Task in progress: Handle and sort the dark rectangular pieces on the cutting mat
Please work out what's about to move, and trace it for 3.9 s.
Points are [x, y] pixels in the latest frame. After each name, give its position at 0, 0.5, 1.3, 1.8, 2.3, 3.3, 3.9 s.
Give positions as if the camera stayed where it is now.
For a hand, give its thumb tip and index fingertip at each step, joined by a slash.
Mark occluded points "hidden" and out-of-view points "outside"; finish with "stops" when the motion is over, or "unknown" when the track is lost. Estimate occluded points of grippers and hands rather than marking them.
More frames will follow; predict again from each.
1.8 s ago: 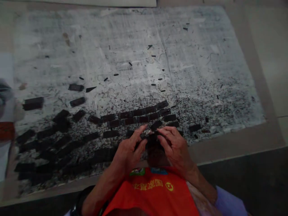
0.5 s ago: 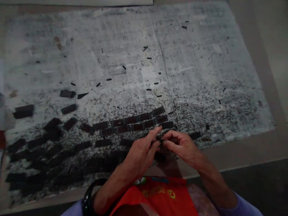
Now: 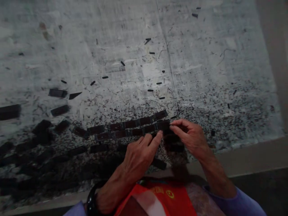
dark rectangular piece: hidden hidden hidden hidden [140, 148] [155, 147] [156, 139]
left hand: [153, 144]/[161, 133] [150, 141]/[160, 128] [150, 140]/[159, 128] [152, 143]/[156, 133] [139, 130]/[144, 124] [155, 139]/[151, 130] [153, 134]/[154, 126]
right hand: [172, 127]/[170, 127] [169, 124]/[168, 125] [175, 127]/[171, 121] [165, 136]/[160, 125] [155, 157]/[156, 149] [158, 147]/[161, 148] [160, 138]/[161, 140]

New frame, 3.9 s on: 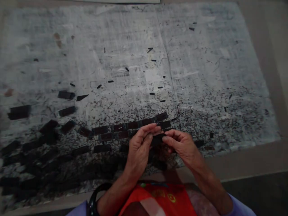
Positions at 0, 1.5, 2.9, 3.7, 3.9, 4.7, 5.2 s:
dark rectangular piece: [158, 139] [160, 117] [158, 118] [160, 117] stops
left hand: [154, 133]/[155, 127] [145, 138]/[155, 132] [149, 136]/[157, 124] [146, 138]/[156, 127] [146, 139]/[155, 130] [147, 151]/[156, 146] [149, 159]/[154, 156]
right hand: [161, 138]/[162, 140] [165, 119]/[166, 120] [164, 113]/[167, 115] [164, 127]/[156, 120] [165, 126]/[159, 123] [154, 133]/[152, 133] [145, 133]/[144, 133]

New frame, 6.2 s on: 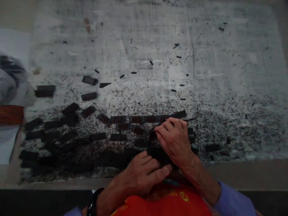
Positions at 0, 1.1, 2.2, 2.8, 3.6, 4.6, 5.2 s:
dark rectangular piece: hidden hidden [166, 140] [163, 129] [162, 128] [164, 128] [165, 127]
right hand: [157, 131]/[156, 131] [169, 132]/[164, 127] [173, 139]/[171, 139] [172, 128]/[168, 129] [171, 127]/[167, 127] [172, 125]/[172, 127] [176, 128]/[171, 124]

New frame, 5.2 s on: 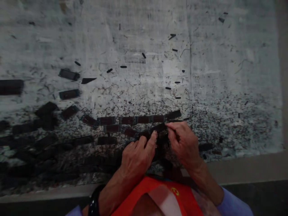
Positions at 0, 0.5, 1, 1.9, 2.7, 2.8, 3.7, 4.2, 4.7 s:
dark rectangular piece: [159, 128] [155, 130] [157, 130] [168, 129] [178, 132] [181, 132] stops
left hand: [152, 144]/[155, 133] [151, 147]/[155, 136] [147, 151]/[152, 141] [150, 153]/[157, 142] [155, 149]/[164, 133] [154, 149]/[164, 133] [157, 149]/[164, 133] [156, 153]/[161, 144] [154, 156]/[164, 140]
right hand: [170, 130]/[165, 126] [164, 141]/[156, 130] [168, 140]/[160, 132] [181, 132]/[178, 126] [188, 137]/[184, 132] [191, 138]/[187, 132] [177, 146]/[175, 137] [158, 141]/[156, 139] [172, 140]/[168, 136]

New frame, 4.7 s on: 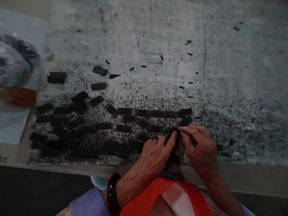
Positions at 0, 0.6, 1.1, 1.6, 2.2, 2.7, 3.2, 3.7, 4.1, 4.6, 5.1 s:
dark rectangular piece: hidden hidden [154, 145] [157, 147] [160, 146] [162, 147] [168, 144] [171, 145] [176, 145] [173, 141] [172, 144]
left hand: [164, 147]/[174, 133] [167, 146]/[174, 137] [135, 136]/[150, 140] [139, 136]/[154, 143] [129, 131]/[135, 140] unknown
right hand: [183, 132]/[179, 129] [179, 134]/[177, 133] [161, 146]/[157, 147] [159, 150]/[153, 145] [169, 147]/[163, 145] [171, 148]/[164, 145] [176, 146]/[170, 142] [178, 145]/[173, 137] [183, 142]/[175, 145] [174, 143]/[177, 150] [174, 146]/[175, 151]

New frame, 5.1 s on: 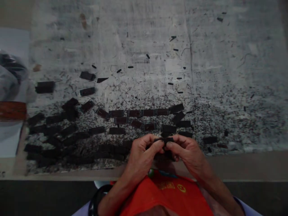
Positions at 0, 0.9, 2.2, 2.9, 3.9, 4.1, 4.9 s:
dark rectangular piece: [164, 142] [163, 140] [162, 137] [164, 139] [159, 147] [147, 171] [163, 162]
left hand: [162, 142]/[162, 150] [159, 138]/[159, 147] [160, 137]/[160, 145] [161, 137]/[163, 148] [152, 143]/[159, 147] [148, 143]/[158, 146] [160, 155]/[162, 148]
right hand: [165, 144]/[167, 149] [167, 137]/[167, 145] [165, 138]/[165, 143] [166, 135]/[167, 143] [180, 143]/[173, 138] [195, 139]/[193, 127] [163, 160]/[160, 164]

